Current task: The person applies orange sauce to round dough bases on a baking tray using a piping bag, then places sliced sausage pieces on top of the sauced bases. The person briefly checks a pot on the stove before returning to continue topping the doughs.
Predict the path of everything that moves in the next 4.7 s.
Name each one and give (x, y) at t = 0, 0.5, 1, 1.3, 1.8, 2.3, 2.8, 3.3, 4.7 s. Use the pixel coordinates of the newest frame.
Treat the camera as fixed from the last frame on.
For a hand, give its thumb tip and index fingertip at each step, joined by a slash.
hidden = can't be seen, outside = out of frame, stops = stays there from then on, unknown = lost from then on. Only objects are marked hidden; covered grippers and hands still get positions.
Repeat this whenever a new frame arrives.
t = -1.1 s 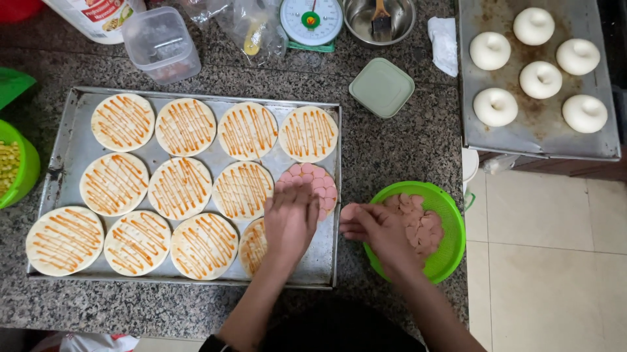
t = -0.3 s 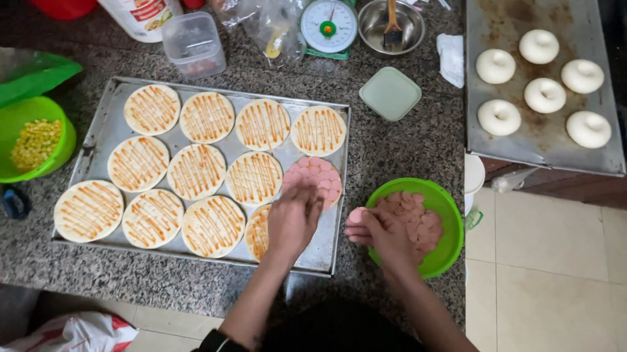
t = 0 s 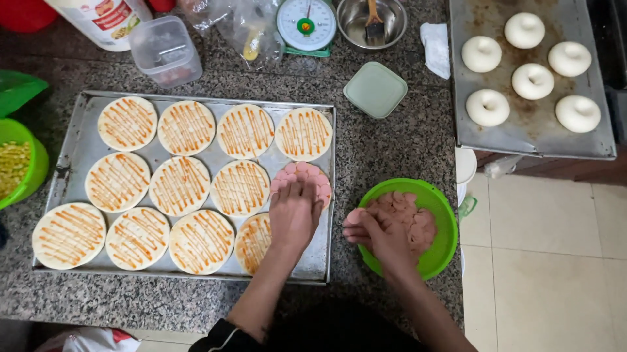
small stack of pink sausage slices: (355, 216) (350, 213) (351, 214) (346, 217) (346, 214) (343, 220) (306, 242) (318, 232) (292, 238)
left hand: (321, 203)/(311, 188) (309, 196)/(311, 194) (313, 197)/(308, 188) (312, 195)/(307, 187) (318, 226)/(320, 219) (313, 224)/(317, 216) (300, 246)/(299, 251) (249, 221)/(248, 225) (260, 230)/(258, 234)
right hand: (360, 213)/(351, 214) (357, 208)/(347, 213) (356, 210)/(347, 213) (350, 213)/(342, 216) (350, 210)/(341, 218) (349, 215)/(339, 221) (311, 240)/(306, 239) (318, 228)/(314, 231) (291, 235)/(290, 230)

